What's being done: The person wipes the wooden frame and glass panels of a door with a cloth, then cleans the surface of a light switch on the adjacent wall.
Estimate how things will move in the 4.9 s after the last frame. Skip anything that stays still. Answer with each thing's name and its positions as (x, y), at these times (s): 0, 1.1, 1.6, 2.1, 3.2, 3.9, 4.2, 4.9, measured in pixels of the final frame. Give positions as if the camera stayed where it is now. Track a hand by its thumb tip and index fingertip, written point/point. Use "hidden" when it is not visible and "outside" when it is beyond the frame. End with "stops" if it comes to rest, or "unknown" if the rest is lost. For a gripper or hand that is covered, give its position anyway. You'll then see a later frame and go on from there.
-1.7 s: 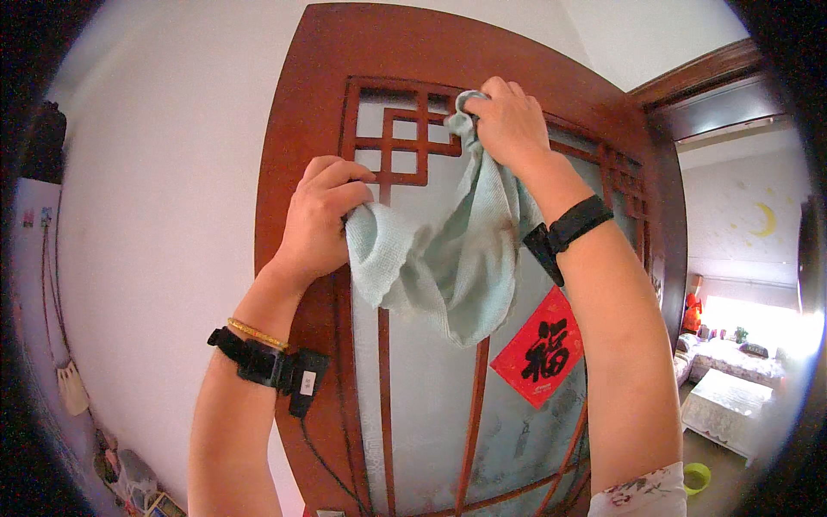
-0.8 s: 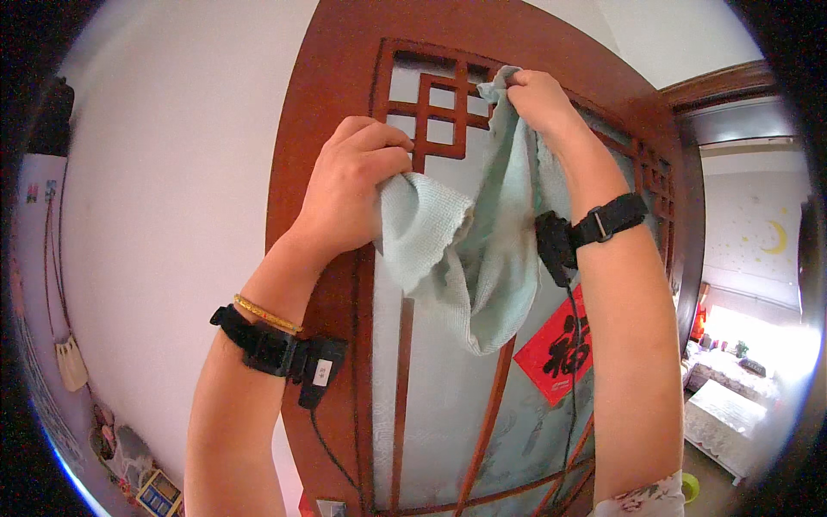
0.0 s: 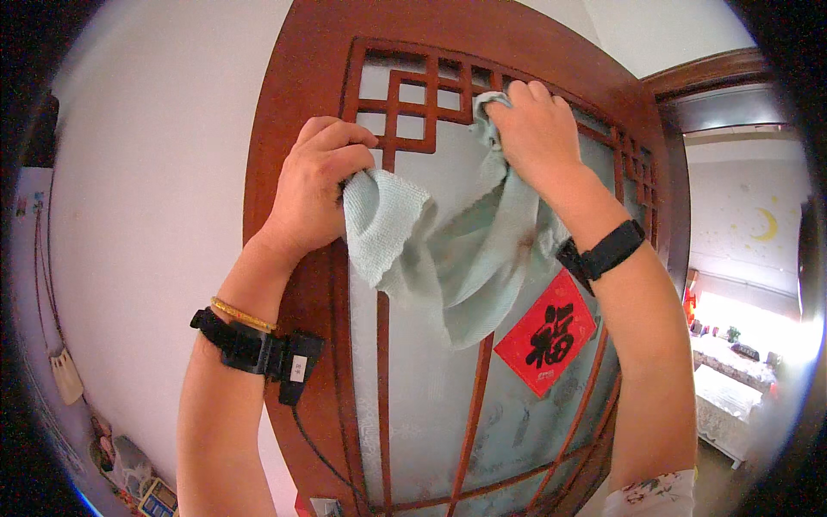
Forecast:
light blue-green cleaning cloth: (459, 246) (499, 196) (549, 234) (544, 207) (583, 198) (610, 225) (610, 228) (621, 231)
left hand: (369, 186)/(365, 169) (357, 165)/(356, 145) (465, 203)/(484, 182) (508, 228)/(527, 216) (542, 198)/(553, 183) (577, 221)/(588, 208) (582, 218)/(591, 207) (584, 221)/(592, 210)
right hand: (506, 123)/(502, 119) (575, 127)/(573, 112) (601, 131)/(598, 124) (508, 58)/(502, 49) (628, 123)/(627, 116) (595, 111)/(588, 104) (594, 109)/(585, 100) (612, 122)/(605, 115)

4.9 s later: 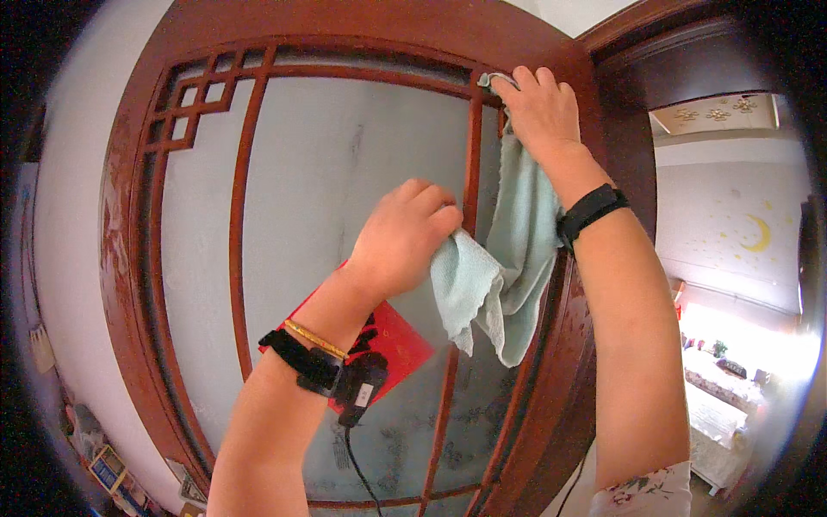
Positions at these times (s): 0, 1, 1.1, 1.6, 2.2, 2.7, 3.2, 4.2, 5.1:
light blue-green cleaning cloth: (510, 252) (499, 254) (496, 259) (481, 268) (501, 249) (500, 250) (499, 263) (500, 268) (503, 278)
left hand: (438, 239)/(449, 223) (429, 236)/(441, 218) (432, 238)/(441, 217) (422, 237)/(433, 217) (424, 236)/(434, 219) (430, 237)/(439, 218) (426, 236)/(435, 217) (418, 233)/(428, 216) (419, 234)/(429, 215)
right hand: (512, 95)/(502, 88) (529, 112)/(514, 97) (525, 114)/(510, 96) (507, 137)/(501, 122) (529, 106)/(518, 98) (546, 98)/(535, 91) (538, 116)/(521, 106) (539, 126)/(525, 107) (544, 139)/(536, 132)

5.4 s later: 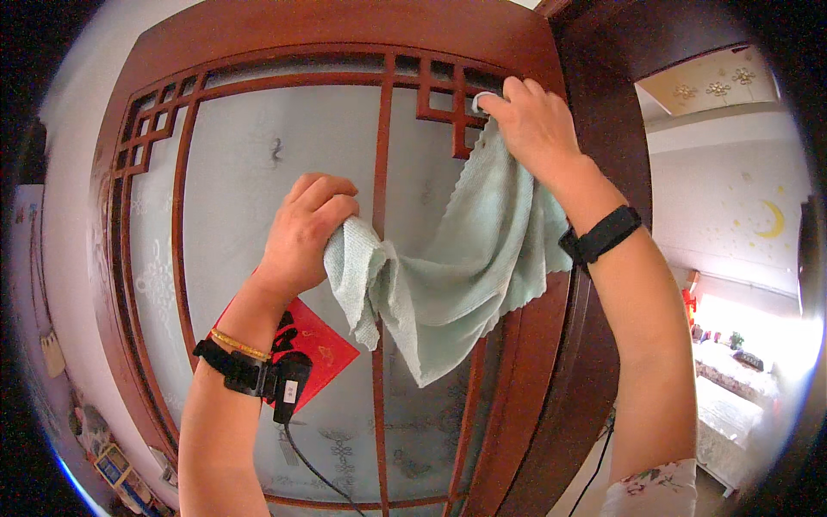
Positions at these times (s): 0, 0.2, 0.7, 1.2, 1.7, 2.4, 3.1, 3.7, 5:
light blue-green cleaning cloth: (452, 274) (446, 282) (459, 266) (448, 284) (462, 259) (444, 296) (438, 303) (456, 249) (447, 330)
right hand: (499, 112)/(488, 106) (491, 122)/(484, 116) (527, 90)/(514, 79) (509, 128)/(499, 115) (524, 106)/(514, 99) (515, 154)/(503, 139) (491, 142)/(480, 137) (538, 89)/(525, 81) (511, 199)/(519, 174)

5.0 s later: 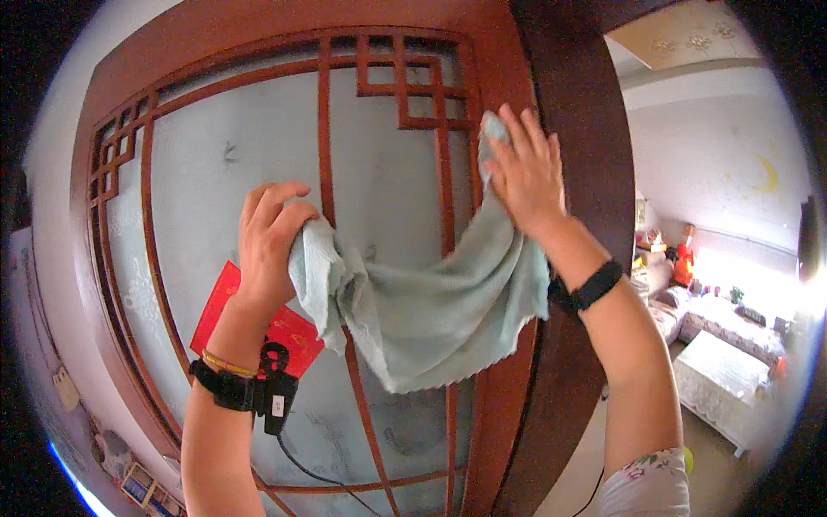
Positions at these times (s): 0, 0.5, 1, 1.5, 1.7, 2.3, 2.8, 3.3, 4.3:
light blue-green cleaning cloth: (426, 310) (437, 318) (427, 274) (515, 235) (500, 58) (484, 412) (535, 342) (521, 163) (515, 382)
left hand: (308, 235)/(307, 215) (379, 259)/(378, 235) (409, 222)/(409, 194) (508, 315)/(534, 215) (470, 300)/(484, 225) (464, 283)/(466, 244) (452, 398)/(464, 383) (477, 384)/(481, 359) (484, 386)/(485, 361)
right hand: (482, 166)/(489, 139) (474, 206)/(474, 191) (528, 248)/(504, 225) (512, 245)/(509, 205) (505, 87)/(522, 49) (483, 431)/(478, 425) (525, 381)/(536, 346) (506, 167)/(511, 132) (511, 404)/(500, 397)

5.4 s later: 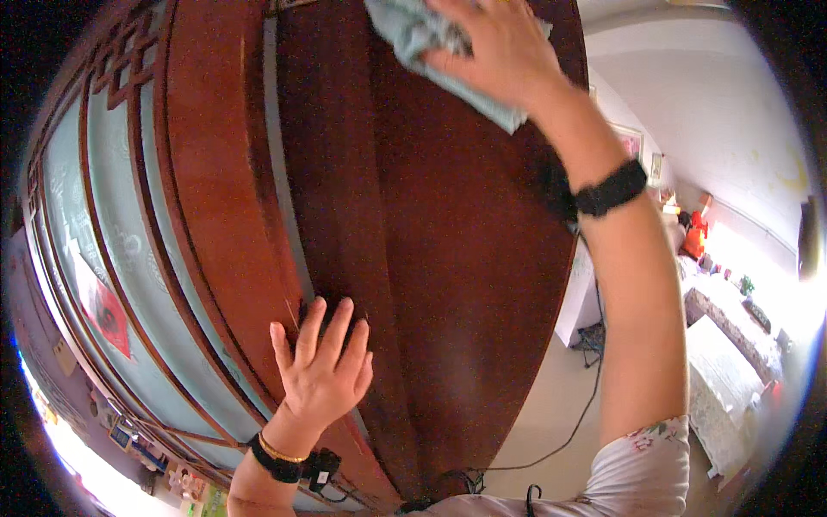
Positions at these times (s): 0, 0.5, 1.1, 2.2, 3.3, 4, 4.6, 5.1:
light blue-green cleaning cloth: (446, 49) (457, 417) outside (495, 438) outside outside (413, 158) (431, 394)
left hand: (365, 354)/(357, 328) (404, 354)/(407, 325) (433, 342)/(436, 303) (419, 325)/(436, 283) (435, 352)/(447, 314) (441, 360)/(454, 322) (428, 365)/(433, 340) (365, 425)/(368, 415)
right hand: (437, 45)/outside (457, 429)/(439, 426) outside (498, 449)/(490, 442) outside outside (399, 197)/(373, 169) (421, 417)/(403, 414)

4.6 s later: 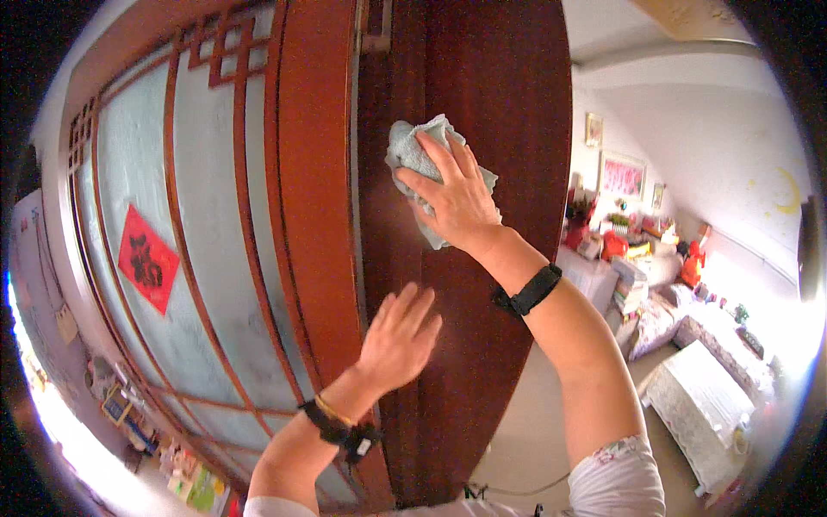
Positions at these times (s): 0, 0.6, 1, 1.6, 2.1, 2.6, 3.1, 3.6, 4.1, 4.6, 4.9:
light blue-green cleaning cloth: (433, 168) (427, 380) (425, 455) (504, 315) (480, 417) (470, 445) (455, 481) (436, 413) (433, 471) (406, 414) (425, 456)
left hand: (430, 340)/(436, 318) (370, 392)/(374, 382) (382, 438)/(380, 427) (421, 436)/(419, 427) (405, 460)/(404, 451) (409, 473)/(394, 464) (411, 487)/(400, 479) (419, 475)/(407, 467) (419, 476)/(408, 465) (420, 478)/(408, 469) (427, 480)/(414, 472)
right hand: (419, 198)/(402, 173) (416, 401)/(400, 397) (422, 467)/(406, 465) (504, 340)/(491, 332) (481, 433)/(471, 433) (466, 458)/(460, 456) (456, 489)/(449, 488) (434, 421)/(427, 417) (439, 479)/(434, 477) (408, 423)/(403, 418) (424, 466)/(419, 464)

